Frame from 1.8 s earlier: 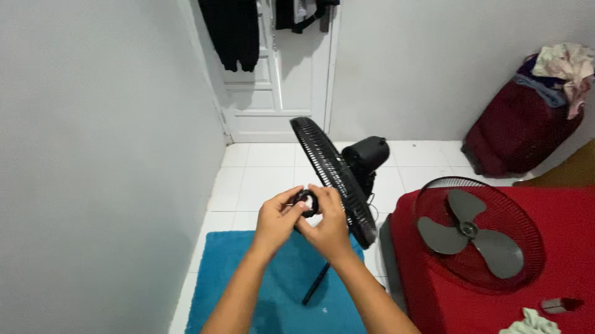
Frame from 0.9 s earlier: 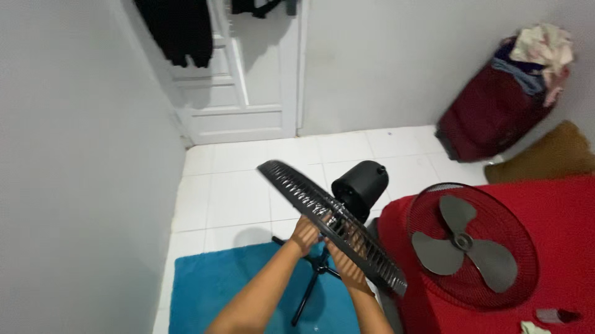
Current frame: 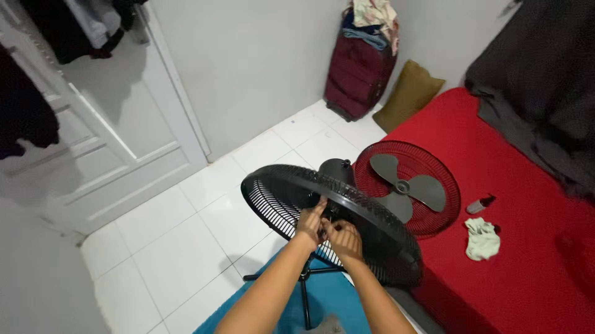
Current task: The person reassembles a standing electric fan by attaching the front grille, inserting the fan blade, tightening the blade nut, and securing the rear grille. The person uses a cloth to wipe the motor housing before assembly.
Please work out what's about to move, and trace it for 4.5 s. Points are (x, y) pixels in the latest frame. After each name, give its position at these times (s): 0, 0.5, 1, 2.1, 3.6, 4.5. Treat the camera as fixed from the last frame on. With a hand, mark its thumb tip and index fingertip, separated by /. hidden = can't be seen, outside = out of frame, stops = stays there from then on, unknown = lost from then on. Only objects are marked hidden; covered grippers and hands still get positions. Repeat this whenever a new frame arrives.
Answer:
black locking ring nut: (330, 221) (338, 218) (342, 220) (338, 219) (344, 226) (336, 211)
black rear fan grille: (332, 218) (337, 210) (345, 207) (341, 204) (343, 201) (344, 206)
left hand: (321, 199)/(323, 206) (327, 199)/(322, 200) (342, 201)/(343, 215) (334, 189)/(337, 199) (338, 197)/(339, 207) (329, 199)/(334, 215)
right hand: (327, 228)/(331, 223) (333, 220)/(342, 213) (343, 215)/(344, 218) (334, 219)/(338, 218) (351, 226)/(356, 220) (345, 208)/(342, 209)

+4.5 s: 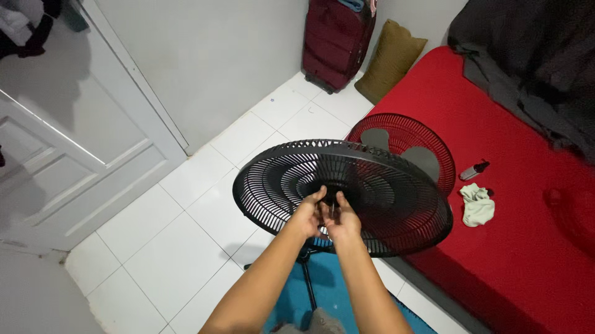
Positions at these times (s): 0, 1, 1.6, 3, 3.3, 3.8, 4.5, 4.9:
left hand: (323, 187)/(329, 203) (330, 186)/(330, 196) (327, 185)/(333, 202) (326, 181)/(331, 203) (327, 186)/(329, 202) (325, 184)/(331, 200) (326, 182)/(332, 194) (327, 183)/(335, 191)

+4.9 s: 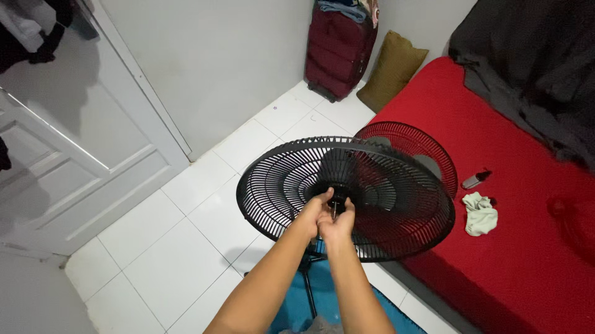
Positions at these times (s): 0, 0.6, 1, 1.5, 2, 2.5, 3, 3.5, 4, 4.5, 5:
left hand: (331, 189)/(339, 197) (330, 189)/(335, 202) (333, 189)/(339, 194) (332, 189)/(335, 199) (331, 188)/(334, 197) (332, 189)/(336, 199) (332, 186)/(333, 201) (332, 188)/(329, 200) (334, 189)/(332, 198) (332, 191)/(338, 201) (338, 200)/(327, 202)
right hand: (348, 199)/(336, 193) (347, 196)/(338, 199) (351, 200)/(339, 194) (344, 194)/(339, 198) (350, 196)/(344, 192) (348, 195)/(337, 196) (341, 190)/(339, 197) (345, 189)/(342, 195) (349, 189)/(339, 191) (358, 202)/(341, 206) (376, 215)/(373, 213)

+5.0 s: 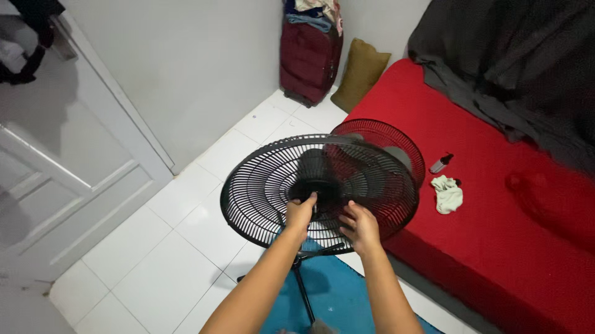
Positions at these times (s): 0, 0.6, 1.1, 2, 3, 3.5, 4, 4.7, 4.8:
gray three-wing fan blade: (370, 158) (370, 158) (370, 158) (370, 158) (368, 166) (392, 150) (419, 154) stops
small black blade cap nut: (458, 182) (458, 182) (458, 182) (458, 182) (458, 182) (458, 182) (458, 182) (470, 166) (478, 154)
left hand: (316, 193)/(306, 198) (373, 225)/(345, 186) (498, 241)/(488, 195) (459, 181)/(445, 159) (372, 184)/(360, 174) (397, 157)/(376, 149) (418, 156)/(410, 163) (419, 160)/(411, 168) (420, 155)/(411, 162)
right hand: (352, 203)/(350, 204) (378, 241)/(389, 207) (482, 239)/(497, 208) (475, 176)/(482, 162) (388, 166)/(388, 158) (420, 142)/(418, 143) (469, 167)/(466, 165) (467, 172)/(468, 164) (473, 161)/(476, 152)

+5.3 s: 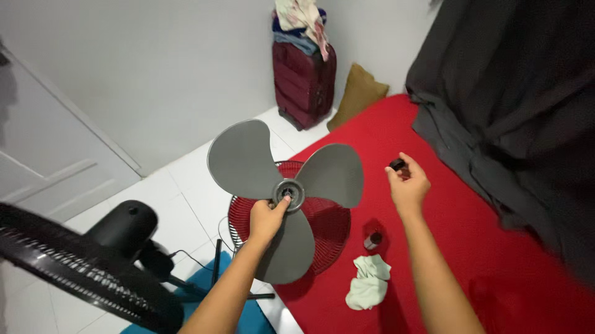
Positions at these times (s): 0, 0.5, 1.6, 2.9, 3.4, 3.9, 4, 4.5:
gray three-wing fan blade: (288, 195) (231, 217) outside outside outside outside outside (68, 324)
small black blade cap nut: (398, 165) (324, 188) outside outside hidden hidden hidden hidden
left hand: (289, 198)/(286, 199) (227, 228)/(230, 220) outside outside/(51, 312) outside/(81, 315) outside/(79, 311) outside/(80, 313) (106, 320)/(111, 296)
right hand: (390, 170)/(401, 155) (315, 192)/(328, 173) outside outside outside/(113, 314) outside/(79, 328) outside/(78, 332) (92, 329)/(105, 310)

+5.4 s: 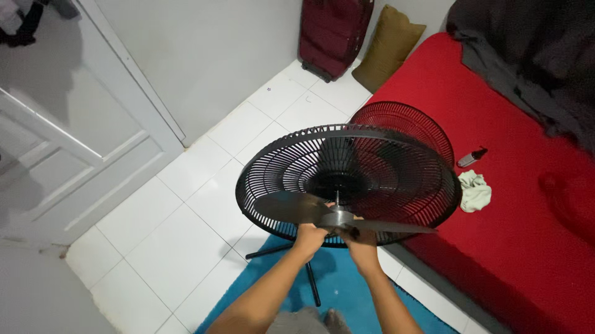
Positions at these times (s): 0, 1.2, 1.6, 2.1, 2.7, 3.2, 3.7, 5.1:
gray three-wing fan blade: (337, 220) (338, 214) (339, 209) (337, 203) (342, 202) (344, 208) (348, 204) (348, 204)
small black blade cap nut: hidden (354, 223) (355, 219) (355, 211) (363, 228) (349, 227) (344, 212) (351, 213)
left hand: (336, 223)/(334, 205) (336, 217)/(330, 202) (335, 212)/(324, 198) (332, 207)/(324, 198) (336, 207)/(325, 200) (335, 214)/(330, 208) (334, 207)/(328, 198) (334, 207)/(325, 196)
right hand: (337, 230)/(341, 222) (342, 221)/(345, 217) (342, 216)/(343, 212) (341, 210)/(346, 216) (355, 229)/(356, 219) (348, 231)/(350, 219) (342, 209)/(350, 210) (353, 217)/(364, 213)

